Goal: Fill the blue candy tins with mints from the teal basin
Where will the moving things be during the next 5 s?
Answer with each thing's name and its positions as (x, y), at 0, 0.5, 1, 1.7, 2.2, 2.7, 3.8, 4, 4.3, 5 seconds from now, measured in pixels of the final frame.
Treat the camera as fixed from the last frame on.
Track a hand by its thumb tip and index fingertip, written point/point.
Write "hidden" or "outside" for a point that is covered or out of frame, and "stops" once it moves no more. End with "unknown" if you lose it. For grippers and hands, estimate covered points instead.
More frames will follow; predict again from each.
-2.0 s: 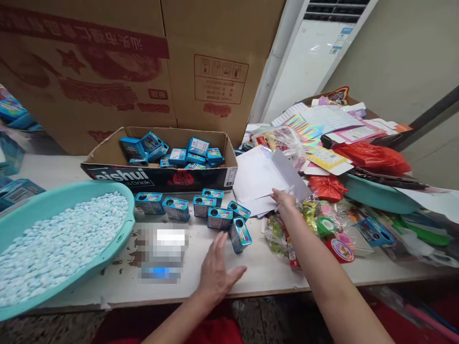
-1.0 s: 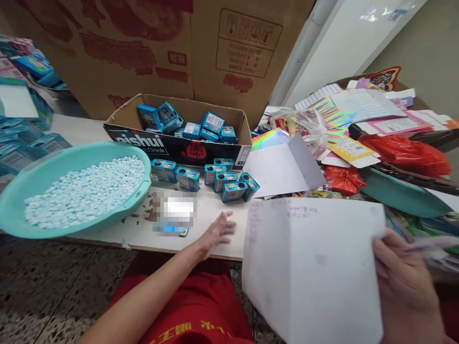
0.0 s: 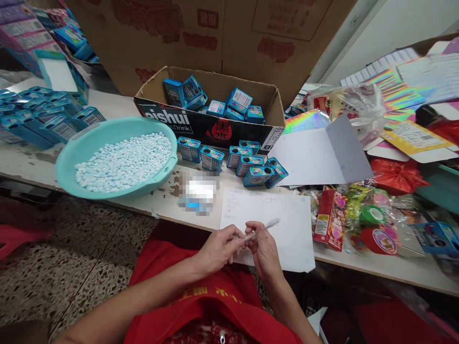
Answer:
slim white pen: (263, 228) (273, 228) (305, 232) (265, 210) (260, 205) (259, 204) (258, 204) (258, 205) (265, 201) (263, 236)
left hand: (246, 238)/(243, 243) (240, 234)/(241, 225) (213, 225)/(212, 237) (221, 229)/(223, 225) (222, 229)/(222, 226) (221, 229)/(223, 226) (221, 229)/(224, 225) (222, 230)/(224, 225) (222, 228)/(225, 224) (220, 230)/(220, 232)
right hand: (259, 223)/(247, 226) (259, 225)/(253, 224) (287, 221)/(290, 227) (246, 198)/(249, 200) (243, 198)/(245, 201) (241, 196)/(243, 202) (242, 197)/(243, 202) (241, 198)/(243, 204) (250, 194)/(251, 197) (239, 230)/(241, 232)

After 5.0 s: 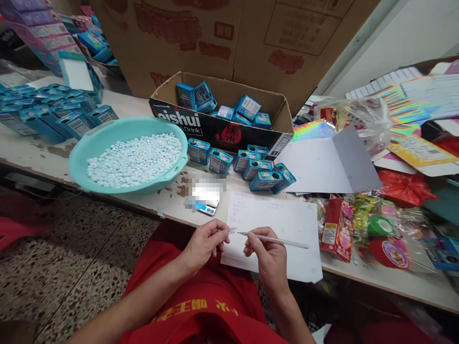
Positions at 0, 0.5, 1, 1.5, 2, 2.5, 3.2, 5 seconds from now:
white paper sheet with handwritten notes: (273, 234) (273, 234) (273, 234) (271, 235) (257, 263) (378, 180) (311, 151) (311, 151)
slim white pen: (274, 240) (258, 251) (248, 256) (318, 262) (319, 286) outside (312, 201) hidden
left hand: (229, 231)/(228, 233) (232, 240)/(231, 246) (233, 248)/(232, 253) (232, 249)/(229, 252) (225, 252)/(229, 253) (230, 223)/(228, 219) (218, 227)/(218, 227) (158, 156)/(158, 159)
right hand: (249, 232)/(250, 235) (235, 243)/(238, 247) (251, 276)/(252, 260) (303, 261)/(304, 265) (299, 279)/(293, 274) (410, 216)/(404, 220) (305, 205)/(304, 201) (197, 142)/(203, 139)

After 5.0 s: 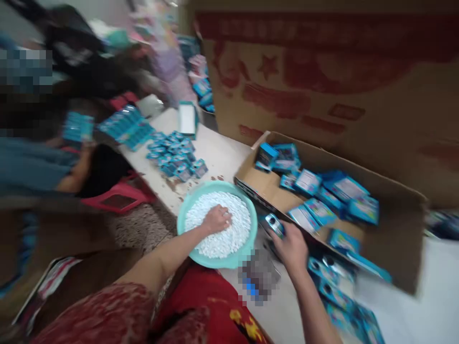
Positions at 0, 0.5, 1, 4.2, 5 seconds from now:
blue candy tin: (274, 226) hidden hidden (271, 273) (271, 273)
handful of white mints: hidden hidden hidden (226, 211) (232, 226)

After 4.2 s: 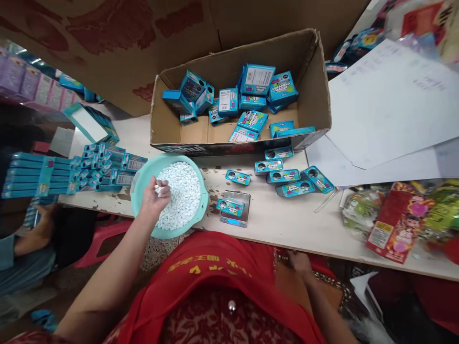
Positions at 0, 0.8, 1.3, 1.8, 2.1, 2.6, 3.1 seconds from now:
blue candy tin: (230, 207) (230, 207) (230, 207) (228, 207) (220, 210) (226, 206) (236, 206)
handful of white mints: (160, 188) (175, 196) (172, 199) (181, 202) (187, 208) (181, 191) hidden
left hand: (156, 177)/(159, 184) (174, 180)/(174, 189) (170, 181)/(173, 191) (178, 179)/(182, 194) (184, 180)/(191, 200) (174, 170)/(181, 189) (175, 190)/(177, 187)
right hand: (284, 243)/(285, 246) (255, 251)/(259, 245) (247, 239)/(253, 232) (220, 212)/(229, 203) (211, 215)/(218, 205) (217, 212)/(226, 204) (235, 216)/(248, 203)

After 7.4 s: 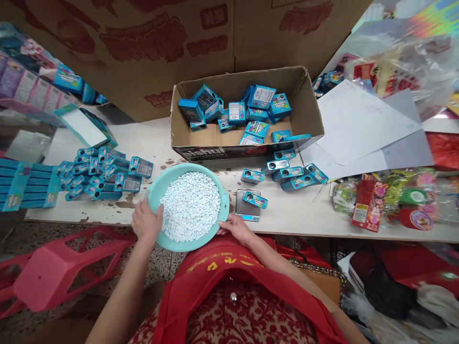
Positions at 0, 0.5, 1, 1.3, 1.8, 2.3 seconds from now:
blue candy tin: (255, 200) (255, 200) (255, 201) (249, 200) (216, 195) (214, 196)
left hand: (163, 205)/(149, 196) (154, 201)/(144, 192) (187, 193)/(190, 189) (205, 187)/(211, 189) (193, 182)/(198, 183) (193, 183)/(196, 184)
right hand: (218, 223)/(218, 225) (223, 217)/(228, 221) (253, 209)/(265, 196) (246, 204)/(253, 197) (213, 199)/(215, 191) (212, 201)/(214, 192)

